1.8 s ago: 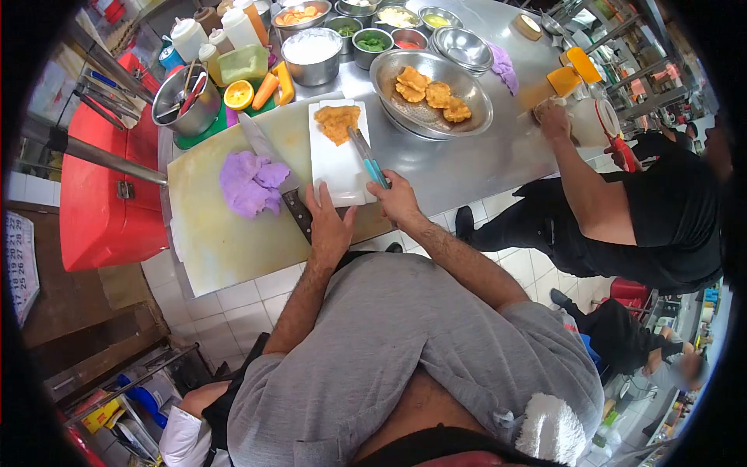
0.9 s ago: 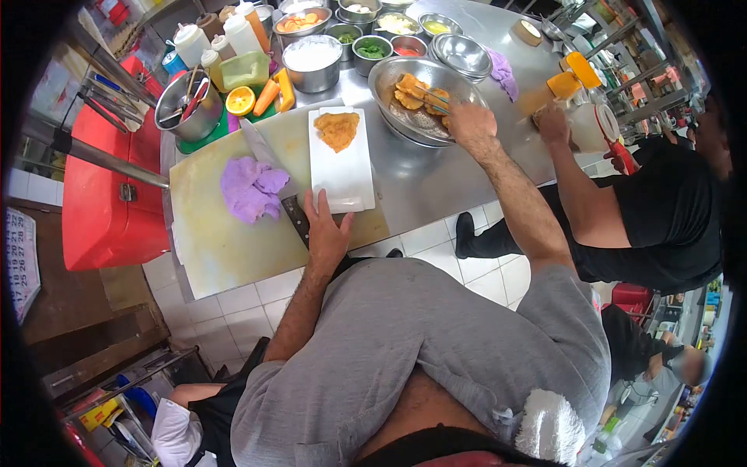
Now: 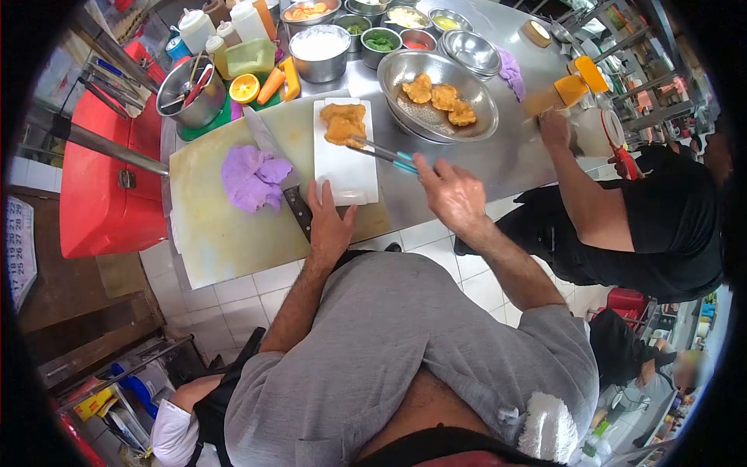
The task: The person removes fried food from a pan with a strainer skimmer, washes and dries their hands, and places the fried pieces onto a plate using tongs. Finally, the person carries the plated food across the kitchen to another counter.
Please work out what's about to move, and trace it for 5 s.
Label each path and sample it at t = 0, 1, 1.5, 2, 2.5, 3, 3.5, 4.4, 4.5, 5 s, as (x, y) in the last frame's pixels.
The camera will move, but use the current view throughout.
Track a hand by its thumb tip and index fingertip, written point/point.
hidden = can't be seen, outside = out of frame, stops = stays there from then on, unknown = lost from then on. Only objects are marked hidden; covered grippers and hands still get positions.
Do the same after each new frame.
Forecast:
metal tongs with turquoise grips: (391, 156) (389, 172) (479, 112) (475, 107) (463, 100) (482, 94) (398, 149) (425, 126) (461, 110) (488, 114)
golden fried cutlet: (444, 97) (444, 97) (444, 97) (430, 93) (422, 86) (435, 70) (346, 153) stops
golden fried cutlet: (462, 114) (462, 114) (462, 114) (462, 114) (462, 114) (462, 114) (462, 114) (462, 114) (462, 114) (483, 100)
right hand: (435, 179)/(424, 156) (416, 193)/(417, 165) (492, 128)/(501, 133) (481, 112)/(486, 118) (470, 107)/(473, 112) (495, 109)/(492, 101) (427, 159)/(419, 140) (447, 147)/(447, 131) (474, 135)/(478, 120) (496, 119)/(506, 126)

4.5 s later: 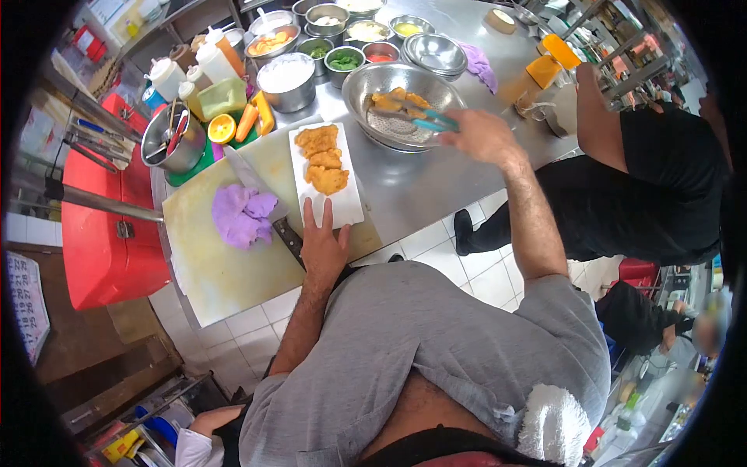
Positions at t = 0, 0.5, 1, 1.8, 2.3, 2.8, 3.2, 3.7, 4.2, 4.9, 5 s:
metal tongs with turquoise grips: (425, 118) (457, 115) (450, 105) (443, 111) (466, 108) (471, 109) (455, 129) (417, 155) (382, 176) (411, 144) (426, 114)
golden fried cutlet: (417, 103) (422, 108) (401, 97) (406, 101) (426, 89) (419, 79) (377, 97) (337, 139) (332, 191) stops
left hand: (347, 228)/(328, 201) (348, 229)/(325, 203) (347, 230)/(323, 203) (341, 231)/(322, 204) (343, 232)/(321, 204) (342, 232)/(316, 207) (340, 232)/(315, 207) (338, 228)/(313, 203) (333, 227)/(308, 204) (342, 229)/(326, 205) (342, 229)/(327, 205)
right hand: (442, 140)/(445, 125) (466, 119)/(477, 124) (451, 114)/(459, 116) (444, 125)/(451, 120) (471, 128)/(481, 129) (480, 135)/(485, 135) (472, 159)/(467, 144) (442, 180)/(435, 163) (415, 186)/(412, 170) (435, 167)/(438, 147) (444, 138)/(453, 127)

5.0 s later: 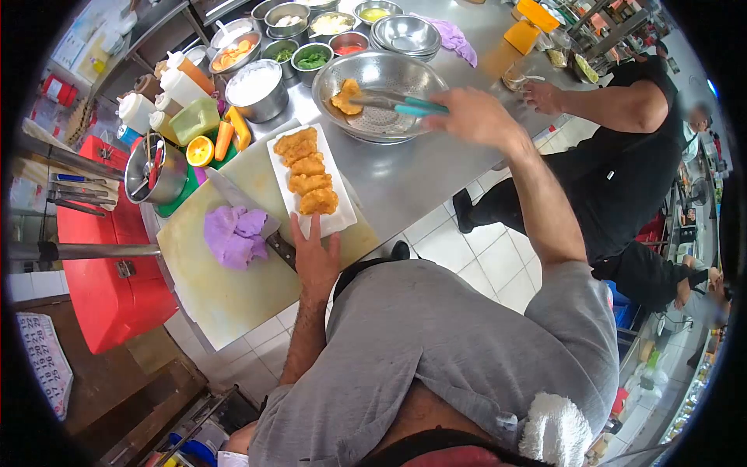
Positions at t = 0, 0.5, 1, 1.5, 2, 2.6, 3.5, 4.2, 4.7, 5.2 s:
metal tongs with turquoise grips: (402, 104) (390, 93) (407, 93) (418, 95) (413, 79) (402, 89) (400, 158) (372, 226) (388, 226) (387, 222)
golden fried cutlet: (347, 97) (345, 101) (368, 101) (376, 90) (364, 77) (353, 93) (326, 152) (322, 204) (326, 209) (312, 207)
left hand: (335, 236)/(315, 214) (336, 237)/(314, 215) (334, 237)/(312, 215) (335, 237)/(312, 216) (335, 237)/(312, 216) (333, 237)/(310, 216) (315, 231)/(298, 219) (304, 225)/(293, 215) (311, 231)/(300, 223) (319, 231)/(302, 221)
right hand: (425, 128)/(433, 113) (399, 100)/(410, 102) (425, 102)/(433, 99) (440, 111)/(438, 104) (442, 97)/(436, 83) (429, 95)/(420, 84) (461, 167)/(433, 147) (419, 247)/(400, 225) (429, 242)/(413, 221) (399, 253)/(400, 233)

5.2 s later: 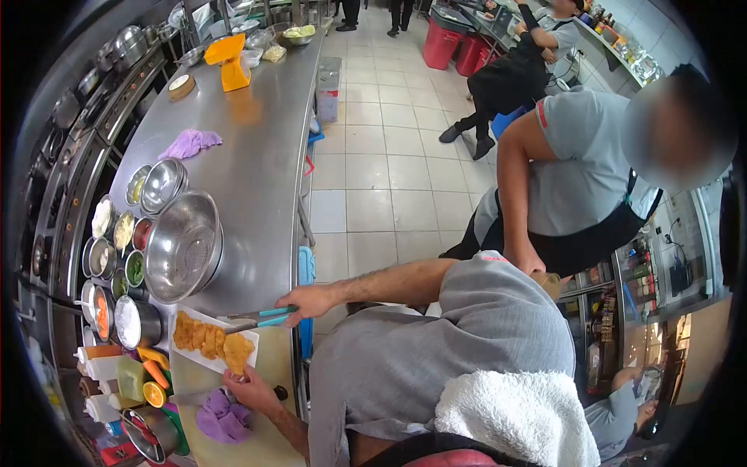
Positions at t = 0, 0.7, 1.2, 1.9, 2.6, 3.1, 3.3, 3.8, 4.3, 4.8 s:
metal tongs with turquoise grips: (263, 318) (259, 316) (228, 309) (220, 317) (264, 305) (382, 225) (435, 196) (510, 162) (566, 176) (611, 214)
white rectangular plate: (215, 341) (215, 341) (214, 341) (219, 342) (255, 333) (350, 253) (403, 216) (485, 162) (550, 164) (601, 202)
golden fried cutlet: (184, 330) (184, 330) (180, 327) (186, 328) (216, 318) (318, 224) (379, 182) (481, 135) (553, 147) (606, 190)
golden fried cutlet: (198, 335) (198, 335) (194, 334) (200, 333) (232, 323) (332, 235) (390, 196) (484, 146) (554, 154) (606, 195)
golden fried cutlet: (210, 341) (210, 341) (204, 342) (210, 339) (246, 330) (347, 246) (402, 208) (487, 154) (554, 159) (605, 198)
golden fried cutlet: (221, 344) (221, 344) (214, 347) (220, 343) (264, 334) (373, 250) (425, 214) (502, 161) (560, 164) (608, 202)
golden fried cutlet: (238, 353) (234, 354) (232, 351) (238, 349) (283, 343) (385, 267) (430, 232) (496, 178) (550, 176) (597, 210)
left hand: (243, 367)/(231, 371) (242, 366)/(228, 372) (224, 379)/(213, 379) (221, 367)/(218, 364) (259, 362)/(248, 352) (351, 277)/(338, 268) (397, 233)/(385, 226) (473, 164)/(467, 158) (538, 160)/(535, 156) (590, 195)/(588, 193)
right hand: (290, 325)/(280, 312) (288, 322)/(281, 313) (249, 326)/(241, 316) (247, 336)/(237, 322) (301, 329)/(282, 312) (405, 259)/(389, 242) (451, 230)/(439, 212) (511, 185)/(508, 174) (560, 187)/(561, 179) (605, 220)/(606, 216)

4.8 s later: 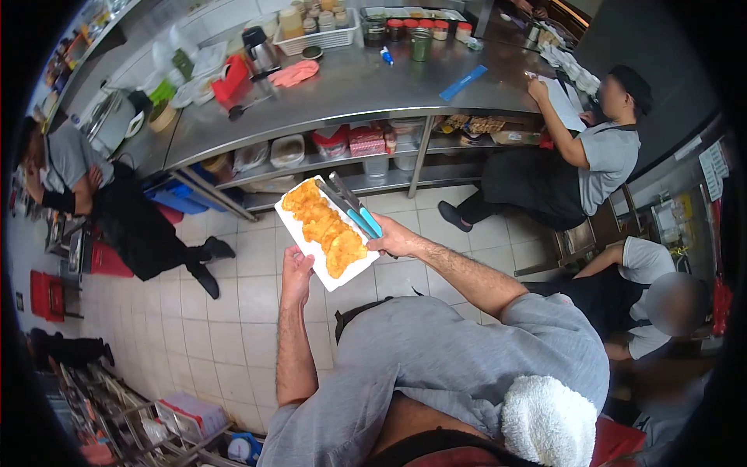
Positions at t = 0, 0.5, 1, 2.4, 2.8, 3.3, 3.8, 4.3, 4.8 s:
metal tongs with turquoise grips: (355, 211) (399, 124) (394, 88) (357, 43) (239, 151) (199, 418) outside hidden hidden
white rectangular plate: (326, 231) (368, 134) (368, 96) (369, 75) stops
golden fried cutlet: (300, 197) (357, 110) (362, 82) (362, 62) stops
golden fried cutlet: (312, 211) (363, 116) (365, 83) hidden hidden hidden hidden hidden hidden
golden fried cutlet: (320, 224) (366, 126) (367, 90) hidden hidden hidden hidden hidden hidden
golden fried cutlet: (334, 237) (373, 136) (373, 96) hidden hidden hidden hidden hidden hidden
golden fried cutlet: (344, 253) (377, 151) (375, 108) (376, 85) stops
left hand: (311, 256)/(304, 249) (350, 141)/(347, 135) (354, 103)/(353, 100) (313, 86)/(308, 83) (271, 172)/(264, 169) (220, 398)/(223, 399) outside outside unknown
right hand: (370, 251)/(357, 225) (396, 148)/(395, 136) (391, 108)/(391, 100) (355, 56)/(357, 56) (249, 167)/(244, 159) (206, 359)/(201, 364) (272, 429)/(274, 429) (296, 369)/(297, 368) outside

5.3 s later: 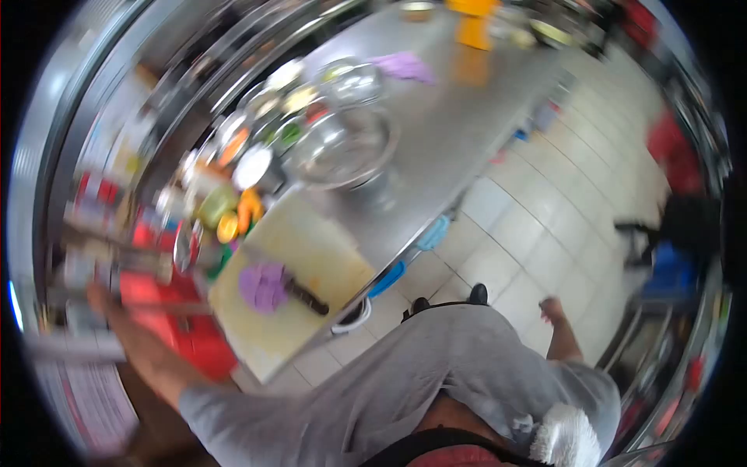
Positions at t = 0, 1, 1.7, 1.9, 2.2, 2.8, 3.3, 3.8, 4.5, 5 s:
golden fried cutlet: (637, 452) (637, 452) (637, 452) (637, 452) (637, 452) (637, 452) (633, 455) outside hidden hidden
left hand: (100, 279)/(98, 279) (556, 289)/(551, 273) (657, 358)/(654, 359) (662, 406)/(662, 406) (650, 436)/(651, 435) (645, 443)/(645, 443) (641, 447)/(641, 447) outside unknown
right hand: (539, 304)/(540, 306) (590, 405)/(590, 403) (614, 455)/(611, 457) (619, 461)/(617, 462) (623, 466)/outside (631, 460)/(630, 459) (626, 463)/(626, 462) outside unknown

